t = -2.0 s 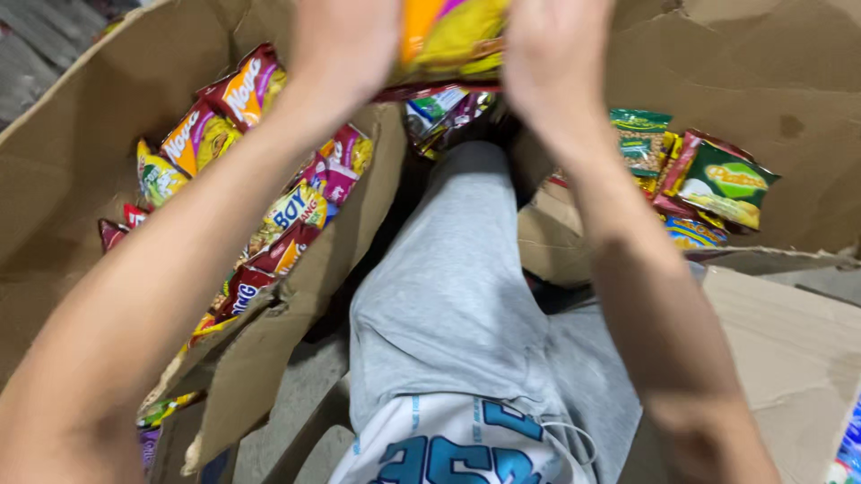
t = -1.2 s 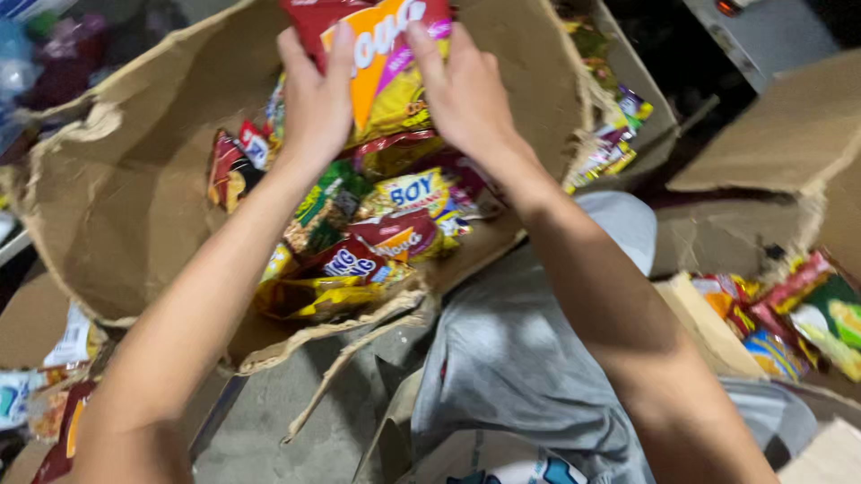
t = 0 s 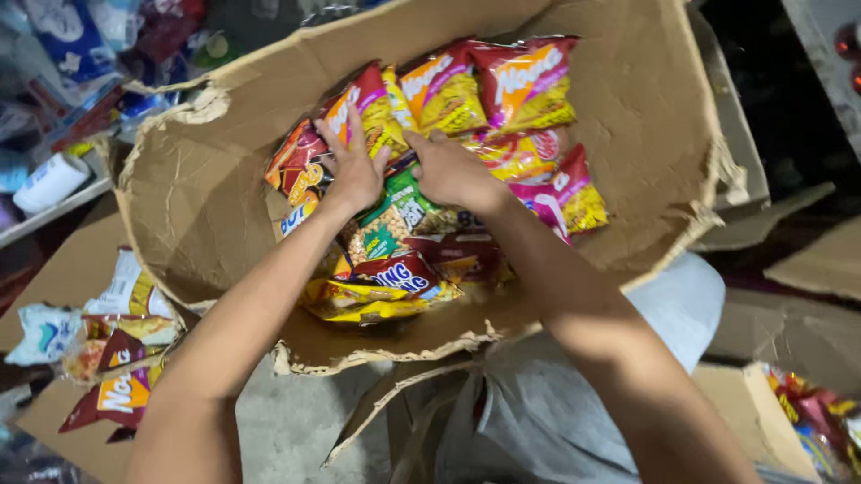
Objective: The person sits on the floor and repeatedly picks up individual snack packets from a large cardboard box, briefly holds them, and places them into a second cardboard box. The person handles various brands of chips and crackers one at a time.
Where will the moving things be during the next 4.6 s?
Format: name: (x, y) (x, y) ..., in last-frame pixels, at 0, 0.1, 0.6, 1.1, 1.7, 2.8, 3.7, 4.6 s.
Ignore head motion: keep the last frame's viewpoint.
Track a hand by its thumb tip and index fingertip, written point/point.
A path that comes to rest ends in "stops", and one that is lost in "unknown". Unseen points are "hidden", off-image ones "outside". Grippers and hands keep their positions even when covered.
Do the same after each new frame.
red and yellow Nova chip bag: (361, 118) (365, 120) (390, 127) stops
red Nagaraya cracker nut packet: hidden hidden hidden hidden (811, 365) outside outside (348, 191)
left hand: (387, 155)/(342, 111) (392, 157)/(348, 109) outside outside (768, 320)/(746, 315) (819, 329)/(787, 307) outside (342, 154)/(349, 154)
right hand: (414, 173)/(407, 130) (438, 180)/(433, 140) outside outside (819, 399)/(812, 387) (808, 384)/(809, 376) outside (391, 196)/(413, 142)

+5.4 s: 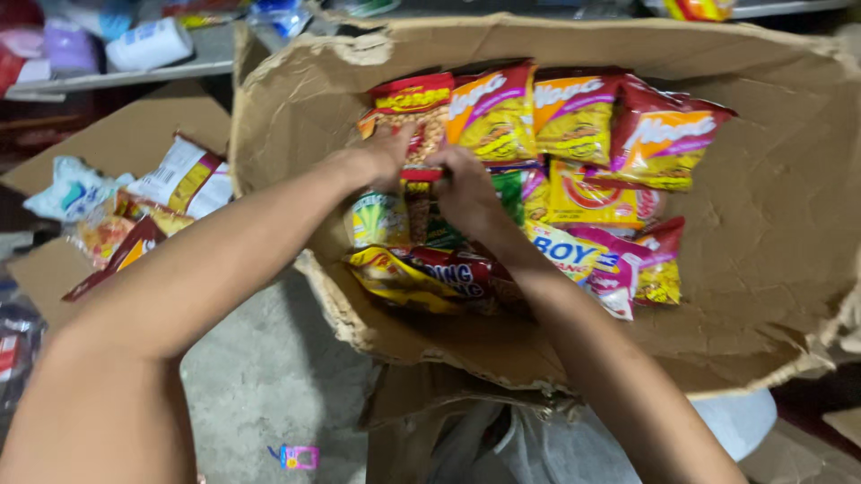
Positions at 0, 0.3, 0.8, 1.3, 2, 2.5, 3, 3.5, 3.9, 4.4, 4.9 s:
red Nagaraya cracker nut packet: (410, 118) (435, 143) (647, 347) hidden hidden hidden hidden hidden hidden hidden hidden
left hand: (394, 190)/(409, 123) (472, 198)/(473, 157) outside outside outside outside outside outside outside outside outside
right hand: (443, 179)/(433, 161) (513, 230)/(514, 206) outside outside outside outside outside outside outside unknown

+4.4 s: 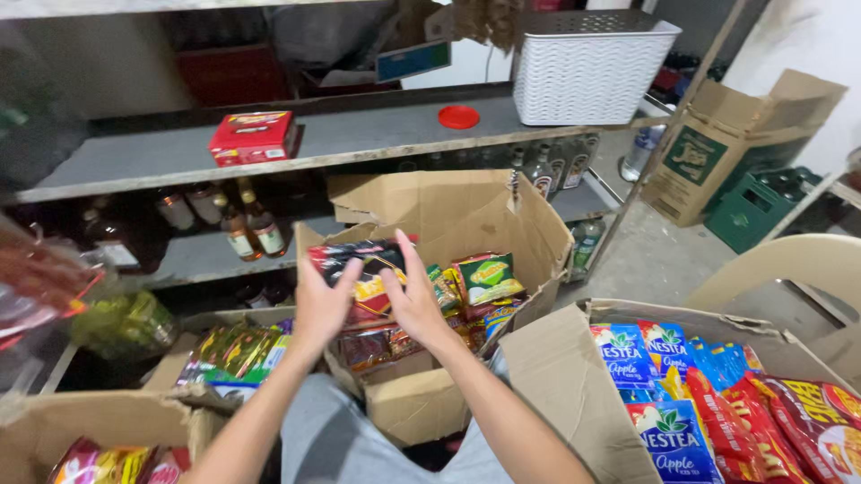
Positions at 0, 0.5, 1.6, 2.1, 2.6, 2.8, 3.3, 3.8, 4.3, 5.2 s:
black and red Piattos chip bag: (363, 280) outside outside outside outside stops
red Nagaraya cracker nut packet: (433, 375) (433, 375) (433, 375) (433, 375) (433, 375) (433, 375) (433, 375) (433, 375) (434, 398) (427, 411)
left hand: (357, 261)/(326, 246) (49, 445)/(22, 445) outside outside outside outside (412, 377)/(394, 344) (439, 375)/(440, 368) (433, 396)/(406, 380) (422, 397)/(417, 398)
right hand: (386, 271)/(401, 231) (116, 436)/(113, 372) outside outside outside outside (423, 332)/(413, 331) (443, 366)/(441, 365) (447, 397)/(448, 397) (444, 387)/(443, 384)

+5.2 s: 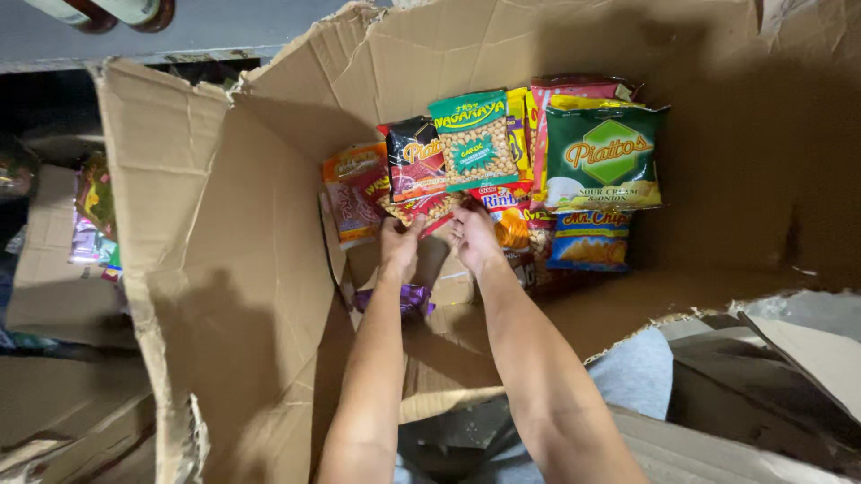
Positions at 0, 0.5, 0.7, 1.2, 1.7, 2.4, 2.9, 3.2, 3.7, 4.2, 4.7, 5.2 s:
red Nagaraya cracker nut packet: (426, 211) (425, 202) (433, 185) (451, 319) (407, 483) outside outside outside outside outside outside outside
left hand: (422, 216)/(414, 213) (419, 216)/(410, 198) (432, 229)/(395, 191) (427, 384)/(395, 326) outside outside outside outside outside outside outside (454, 451)/(431, 395)
right hand: (455, 205)/(453, 197) (520, 179)/(482, 194) (535, 175)/(487, 178) (531, 409)/(550, 340) outside outside outside outside outside outside outside (548, 293)/(539, 273)

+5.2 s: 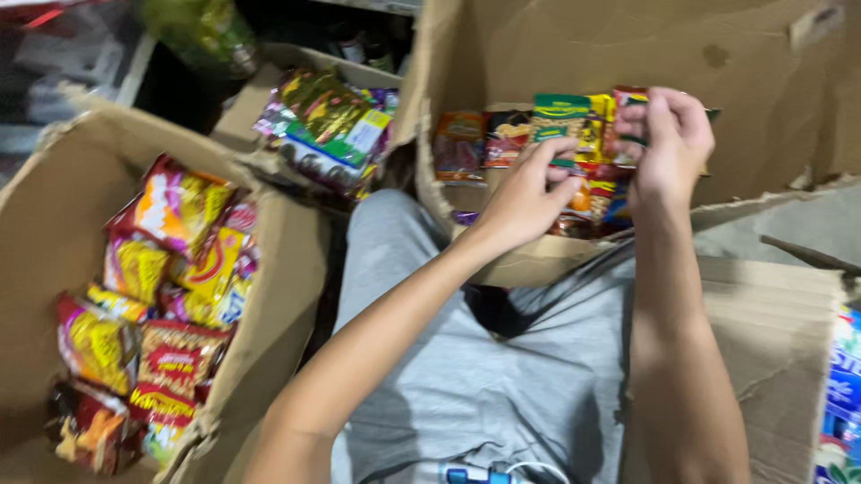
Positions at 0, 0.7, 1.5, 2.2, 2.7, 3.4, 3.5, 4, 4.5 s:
green Piattos chip bag: (631, 157) (622, 189) (621, 135) (430, 45) (182, 214) (231, 247) (224, 244) (237, 254) (218, 249)
left hand: (577, 181)/(573, 144) (626, 174)/(610, 148) (629, 80)/(599, 96) (257, 30)/(307, 45) (13, 276)/(54, 253) (212, 273)/(148, 276) (211, 277)/(141, 275) (238, 284)/(183, 269) (214, 213)/(171, 169)
right hand: (657, 99)/(651, 96) (680, 146)/(689, 167) (698, 78)/(664, 105) outside (133, 269)/(85, 177) (212, 239)/(186, 220) (229, 252)/(202, 232) (273, 270)/(246, 241) (244, 206)/(219, 183)

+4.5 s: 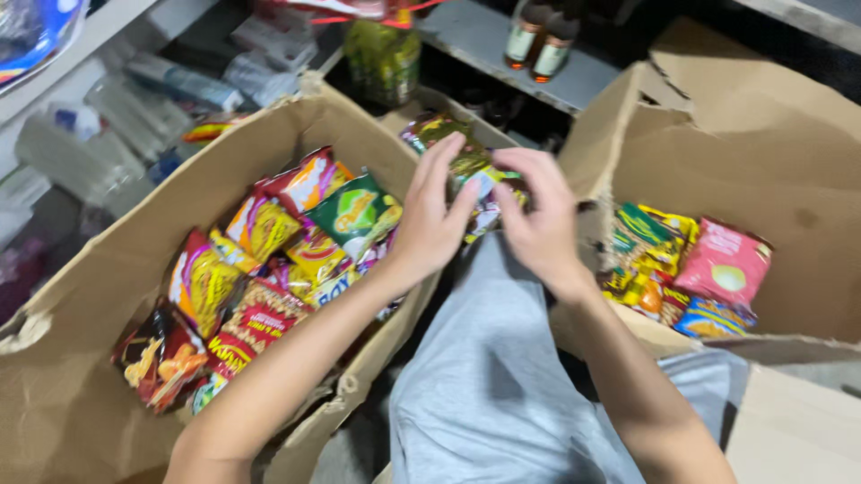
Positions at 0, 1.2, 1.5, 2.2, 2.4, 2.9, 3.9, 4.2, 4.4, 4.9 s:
green Nagaraya garlic nut packet: (635, 235) (651, 256) (645, 262) (611, 284) (610, 290) (620, 283) (581, 266) (408, 256) (330, 272) (286, 312)
left hand: (473, 185)/(459, 140) (652, 273)/(646, 255) (645, 276)/(634, 263) (623, 288)/(614, 260) (625, 276)/(611, 273) (665, 260)/(636, 267) (605, 264)/(607, 270) (361, 273)/(356, 243) (261, 296)/(237, 265) (219, 330)/(199, 317)
right hand: (504, 188)/(502, 162) (686, 284)/(685, 288) (661, 286)/(660, 280) (637, 292)/(648, 300) (649, 286)/(657, 296) (660, 285)/(659, 281) (654, 294)/(674, 244) (428, 272)/(434, 222) (335, 288)/(331, 247) (285, 308)/(280, 291)

